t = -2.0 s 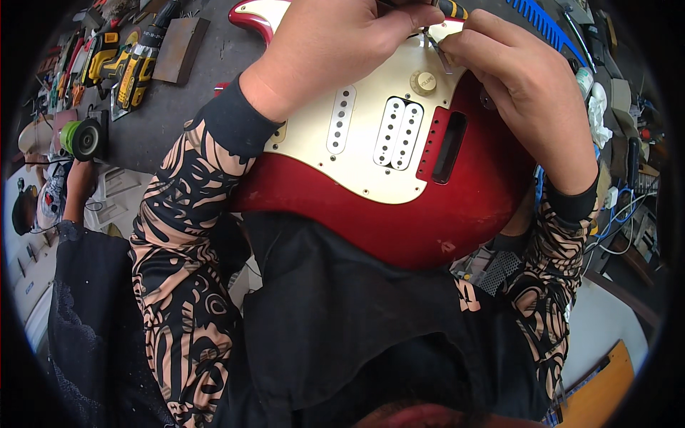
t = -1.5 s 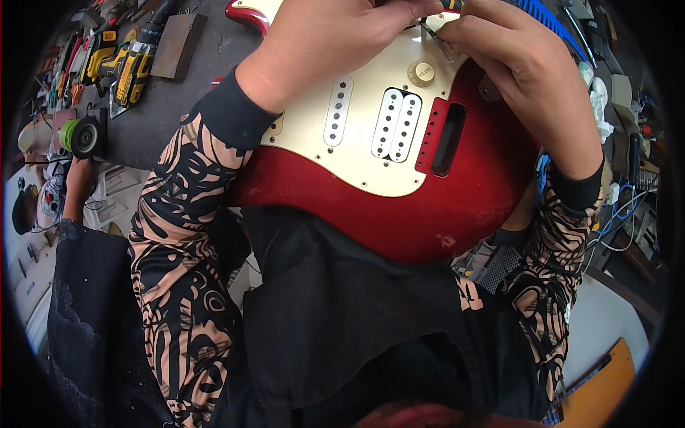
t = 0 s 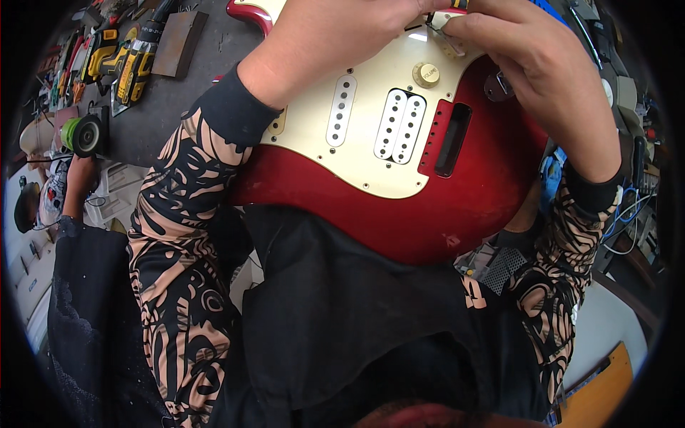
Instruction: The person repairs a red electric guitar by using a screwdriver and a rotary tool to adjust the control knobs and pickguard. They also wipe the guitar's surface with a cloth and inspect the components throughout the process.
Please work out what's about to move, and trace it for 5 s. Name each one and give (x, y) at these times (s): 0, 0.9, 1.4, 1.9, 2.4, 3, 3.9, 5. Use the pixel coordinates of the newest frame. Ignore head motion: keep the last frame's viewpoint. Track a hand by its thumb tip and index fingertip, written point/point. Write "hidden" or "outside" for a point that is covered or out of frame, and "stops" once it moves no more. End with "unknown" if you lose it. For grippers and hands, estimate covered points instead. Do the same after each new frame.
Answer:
small metal pliers: (446, 39) (437, 47) (446, 47) (454, 54) (514, 44) (562, 43) stops
left hand: outside (424, 11)/outside (426, 0)/outside (423, 10)/outside outside (412, 16)/outside (424, 20)/(419, 24) (430, 21)/(423, 29)
right hand: (488, 49)/(465, 33) (476, 54)/(458, 31) (485, 52)/(463, 39) (487, 52)/(465, 42) (544, 19)/outside (495, 37)/(505, 25) (503, 46)/(506, 32) (510, 49)/(499, 34)

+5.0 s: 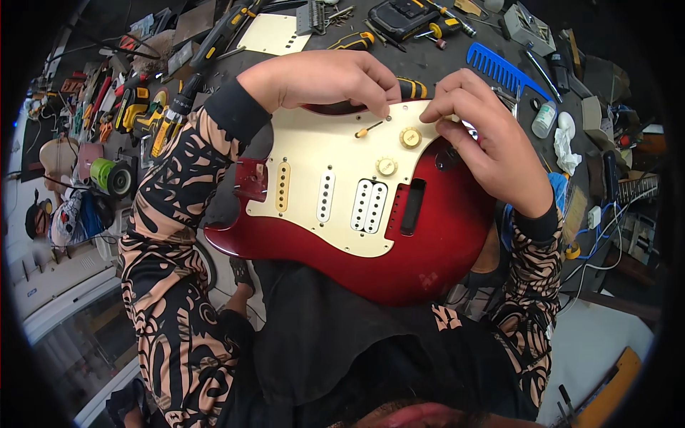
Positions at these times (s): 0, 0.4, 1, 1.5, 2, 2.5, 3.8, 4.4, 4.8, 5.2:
left hand: (388, 116)/(386, 120) (389, 117)/(388, 121) (391, 116)/(391, 121) (390, 114)/(387, 120) (391, 114)/(392, 120) (388, 102)/(398, 108) (381, 121)/(394, 118) (378, 119)/(393, 114) (380, 119)/(393, 115) (375, 121)/(386, 116)
right hand: (448, 126)/(436, 117) (452, 125)/(436, 120) (454, 123)/(440, 118) (449, 122)/(439, 116) (407, 121)/(418, 112) (399, 113)/(401, 98) (403, 114)/(406, 103) (398, 110)/(403, 96) (399, 110)/(398, 96) (403, 51)/(403, 37)

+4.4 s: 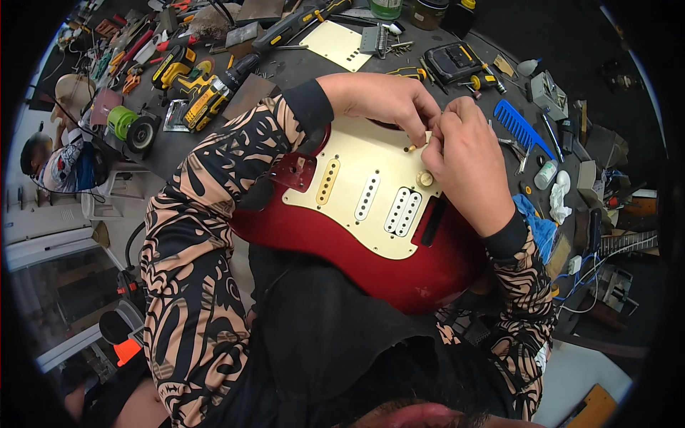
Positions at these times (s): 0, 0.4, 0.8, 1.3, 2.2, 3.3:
black and yellow screwdriver: (405, 74) (405, 74) (405, 74) (411, 74) (505, 96) (492, 118)
right hand: (438, 142)/(444, 132) (439, 143)/(441, 131) (455, 96)/(459, 85) (412, 79)/(404, 61) (479, 98)/(512, 47) (484, 127)/(506, 57)

